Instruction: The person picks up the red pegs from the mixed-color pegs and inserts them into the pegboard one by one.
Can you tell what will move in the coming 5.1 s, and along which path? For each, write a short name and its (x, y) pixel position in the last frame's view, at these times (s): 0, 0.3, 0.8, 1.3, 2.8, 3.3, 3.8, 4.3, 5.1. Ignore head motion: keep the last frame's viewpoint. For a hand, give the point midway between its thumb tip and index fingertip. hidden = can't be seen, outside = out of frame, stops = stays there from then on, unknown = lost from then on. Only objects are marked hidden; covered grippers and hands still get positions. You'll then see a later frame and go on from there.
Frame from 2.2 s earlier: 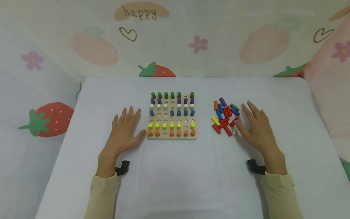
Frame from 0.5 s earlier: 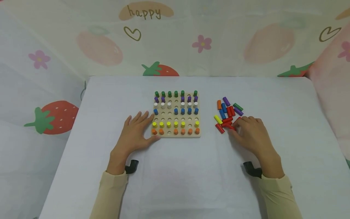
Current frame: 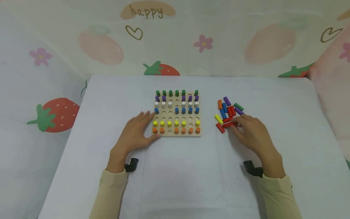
red wooden peg: (231, 124) (222, 123) (209, 122) (200, 116) (169, 114) (161, 115) (157, 115) stops
right hand: (226, 125) (220, 123) (206, 121) (195, 118) (165, 116) (158, 115) (153, 116) (153, 117) (155, 116)

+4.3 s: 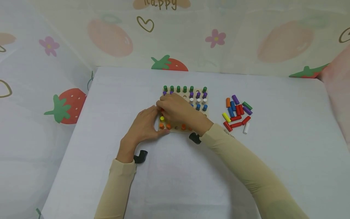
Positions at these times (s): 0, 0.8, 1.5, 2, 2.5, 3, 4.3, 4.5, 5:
right hand: (159, 112) (162, 111) (178, 113) (189, 116) (206, 120) (219, 126) (225, 128) (227, 127) (225, 124)

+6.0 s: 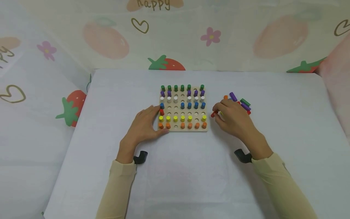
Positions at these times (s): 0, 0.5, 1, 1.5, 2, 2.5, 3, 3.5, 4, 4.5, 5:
red wooden peg: (214, 114) (205, 111) (194, 111) (184, 111) (175, 111) (170, 109) (168, 110) stops
right hand: (210, 114) (201, 111) (190, 111) (181, 111) (172, 111) (167, 112) (164, 111) (165, 111) (174, 113) (187, 116) (206, 116)

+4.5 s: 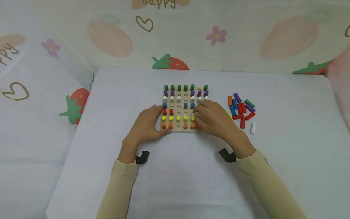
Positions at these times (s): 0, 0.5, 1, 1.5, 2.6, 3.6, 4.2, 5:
red wooden peg: (242, 123) (243, 123) (244, 124) (245, 124) (243, 124) (240, 123) (229, 121) (210, 113)
right hand: (191, 116) (209, 117) (225, 121) (234, 124) (239, 127) (234, 121) (223, 119) (204, 115)

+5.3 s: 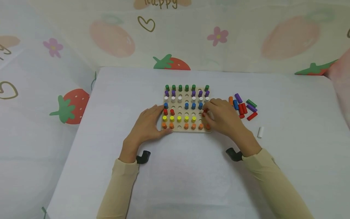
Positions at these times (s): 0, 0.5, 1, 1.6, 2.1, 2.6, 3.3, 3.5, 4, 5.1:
red wooden peg: (204, 114) (195, 112) (187, 111) (182, 111) stops
right hand: (200, 114) (191, 113) (183, 114) (178, 113) (176, 113) (176, 112) (180, 113) (187, 113) (210, 114) (234, 119)

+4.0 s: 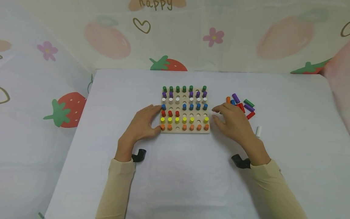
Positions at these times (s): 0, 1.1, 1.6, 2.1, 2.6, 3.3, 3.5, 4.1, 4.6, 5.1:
red wooden peg: hidden (236, 119) (237, 119) (238, 119) (237, 119) (224, 116) (220, 114) (208, 111) (199, 112) (193, 113)
right hand: (208, 114) (232, 119) (235, 120) (236, 121) (234, 119) (221, 116) (217, 114) (204, 112) (195, 113) (188, 114)

